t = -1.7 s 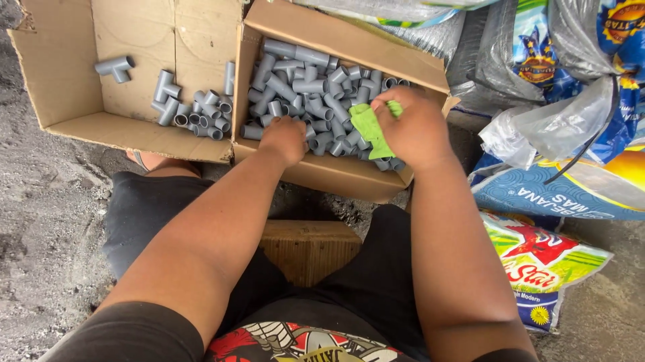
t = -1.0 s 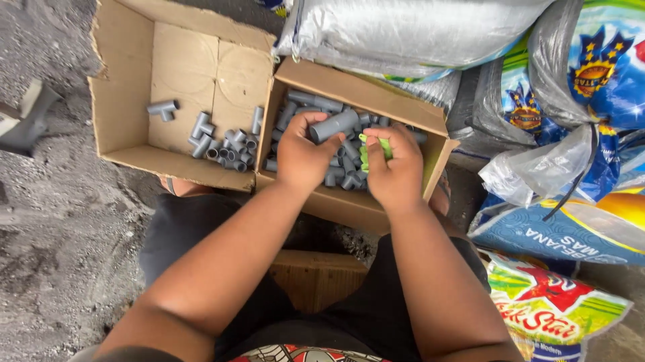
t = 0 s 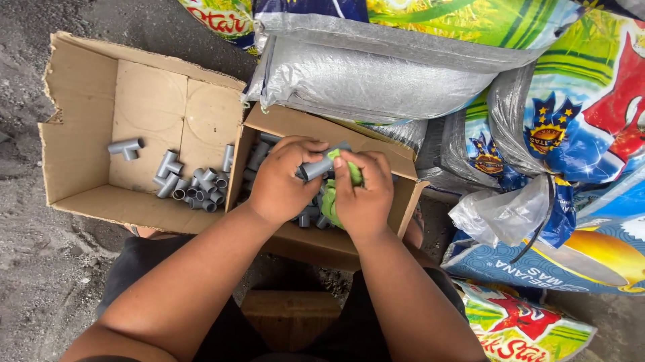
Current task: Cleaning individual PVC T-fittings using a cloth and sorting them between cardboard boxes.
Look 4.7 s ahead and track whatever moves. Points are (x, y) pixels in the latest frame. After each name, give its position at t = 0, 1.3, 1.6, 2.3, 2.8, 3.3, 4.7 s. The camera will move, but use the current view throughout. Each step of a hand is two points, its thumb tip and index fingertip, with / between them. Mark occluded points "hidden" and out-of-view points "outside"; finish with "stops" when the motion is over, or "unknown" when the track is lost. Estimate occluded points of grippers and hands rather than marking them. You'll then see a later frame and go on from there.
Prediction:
gray PVC T-fitting: (321, 165) (326, 168) (324, 166) (325, 163) (322, 178) (321, 159) (308, 151)
left hand: (324, 165)/(322, 157) (332, 168)/(326, 161) (327, 166)/(323, 163) (321, 165)/(314, 169) (325, 177)/(324, 176) (317, 161)/(322, 151) (320, 164)/(310, 136)
right hand: (343, 159)/(342, 151) (353, 160)/(348, 152) (341, 166)/(337, 154) (338, 167)/(331, 156) (344, 158)/(332, 150) (336, 157)/(334, 144) (330, 166)/(329, 153)

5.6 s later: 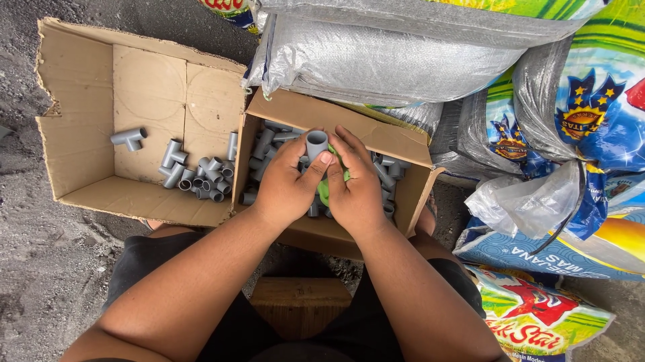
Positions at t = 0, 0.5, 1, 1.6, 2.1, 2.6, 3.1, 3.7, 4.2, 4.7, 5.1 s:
gray PVC T-fitting: (316, 148) (314, 153) (303, 159) (300, 211) (328, 208) (311, 150) (319, 160) (316, 161) (310, 184) (298, 171) (311, 171)
green cloth: (331, 181) (344, 179) (346, 189) (354, 210) (352, 231) (361, 198) (337, 199) (327, 204) (327, 196) (326, 199) (330, 195)
left hand: (327, 151)/(321, 129) (322, 154)/(321, 131) (312, 158)/(308, 133) (306, 213)/(301, 185) (345, 224)/(329, 185) (302, 162)/(298, 135) (321, 169)/(319, 141) (319, 170)/(314, 141) (306, 157)/(312, 156) (307, 152)/(305, 149) (315, 165)/(309, 150)
right hand: (333, 157)/(329, 133) (312, 177)/(320, 132) (309, 194)/(313, 145) (312, 227)/(307, 198) (363, 217)/(349, 186) (368, 157)/(371, 144) (340, 163)/(336, 157) (332, 173)/(329, 162) (326, 183)/(320, 168) (318, 181)/(312, 174) (333, 168)/(332, 149)

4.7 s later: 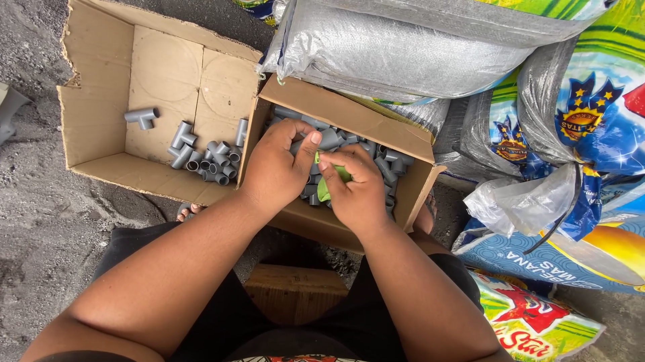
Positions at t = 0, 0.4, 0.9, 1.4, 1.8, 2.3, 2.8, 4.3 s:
gray PVC T-fitting: (305, 151) (318, 152) (322, 148) (321, 155) (310, 140) hidden hidden (321, 137)
green cloth: (331, 179) (334, 177) (325, 183) (336, 187) (330, 171) (349, 180) (347, 184) (345, 171)
left hand: (315, 132)/(314, 131) (323, 145)/(317, 133) (303, 128)/(317, 137) (337, 176)/(324, 134) (321, 141)/(309, 133) (322, 164)/(314, 134) (316, 169)/(307, 142) (321, 149)/(321, 123)
right hand: (324, 161)/(319, 154) (339, 152)/(340, 133) (329, 160)/(336, 125) (342, 162)/(334, 129) (332, 168)/(335, 156) (301, 180)/(299, 172) (299, 186)/(300, 180) (351, 139)/(352, 132)

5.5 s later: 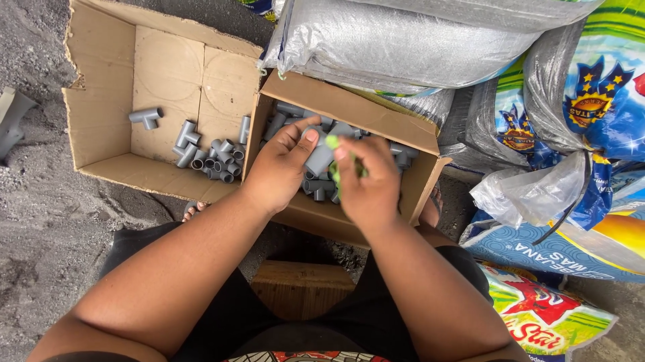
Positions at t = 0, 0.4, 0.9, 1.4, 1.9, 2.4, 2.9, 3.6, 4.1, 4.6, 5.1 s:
gray PVC T-fitting: (324, 153) (323, 147) (326, 160) (335, 153) (321, 137) (324, 137) (330, 139) (334, 146) (336, 155) (331, 142) (328, 155)
green cloth: (340, 163) (341, 168) (339, 171) (342, 180) (339, 164) (331, 187) (334, 190) (345, 174) (346, 174) (349, 167) (350, 169)
left hand: (311, 130)/(323, 123) (309, 124)/(329, 132) (324, 132)/(329, 172) (342, 160)/(340, 151) (321, 139)/(325, 133) (316, 139)/(318, 125) (330, 152)/(316, 129) (335, 154)/(332, 129) (335, 162)/(338, 137) (327, 153)/(326, 130) (317, 143)/(333, 127)
right hand: (341, 152)/(335, 141) (352, 146)/(348, 137) (336, 161)/(331, 152) (358, 147)/(355, 142) (338, 158)/(331, 153) (339, 155)/(333, 156) (337, 159)/(339, 156) (359, 147)/(357, 142) (359, 154)/(353, 144) (346, 156)/(343, 152) (351, 153)/(344, 144)

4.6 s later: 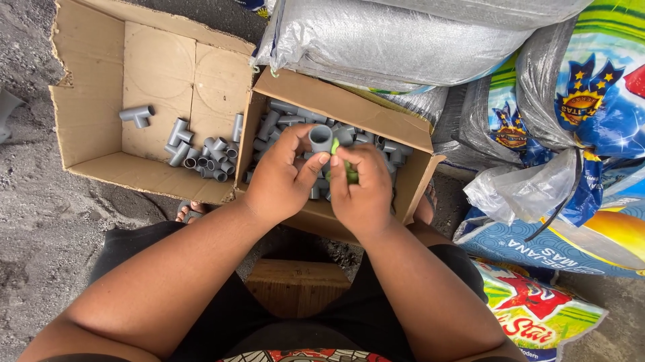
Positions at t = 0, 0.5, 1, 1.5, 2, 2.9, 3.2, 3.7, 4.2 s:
gray PVC T-fitting: (324, 140) (321, 153) (322, 148) (320, 155) (318, 150) (319, 158) (321, 164) (323, 153) (312, 151)
green cloth: (343, 165) (344, 167) (330, 169) (338, 170) (338, 168) (330, 175) (334, 180) (337, 179) (324, 173)
left hand: (320, 151)/(319, 128) (311, 141)/(327, 125) (325, 164)/(329, 127) (326, 164)/(326, 138) (325, 161)/(311, 130) (313, 162)/(313, 151) (308, 161)/(315, 162) (309, 155)/(316, 153) (320, 162)/(314, 137)
right hand: (340, 155)/(337, 150) (345, 151)/(338, 141) (328, 159)/(316, 149) (347, 153)/(337, 137) (344, 152)/(338, 140) (330, 154)/(324, 149) (332, 152)/(325, 154) (348, 143)/(341, 135) (343, 144)/(340, 139)

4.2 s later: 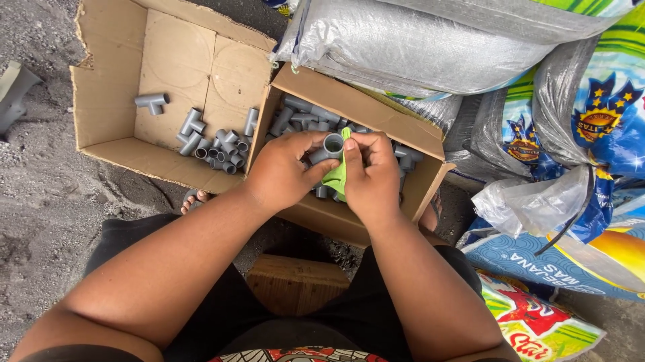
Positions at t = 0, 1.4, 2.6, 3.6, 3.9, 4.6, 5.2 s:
gray PVC T-fitting: (328, 149) (272, 171) (261, 176) (268, 194) (267, 193) (260, 189) (282, 197)
green cloth: (338, 171) (321, 190) (310, 194) (315, 191) (299, 185) (307, 192) (314, 194)
left hand: (335, 160)/(331, 135) (261, 137)/(262, 161) (248, 139)/(258, 163) (254, 155)/(266, 177) (255, 151)/(266, 176) (246, 149)/(257, 173) (268, 159)/(277, 182)
right hand: (359, 143)/(356, 139) (265, 190)/(259, 188) (243, 205)/(236, 201) (275, 190)/(265, 186) (276, 175)/(270, 167) (254, 200)/(246, 195) (288, 201)/(275, 198)

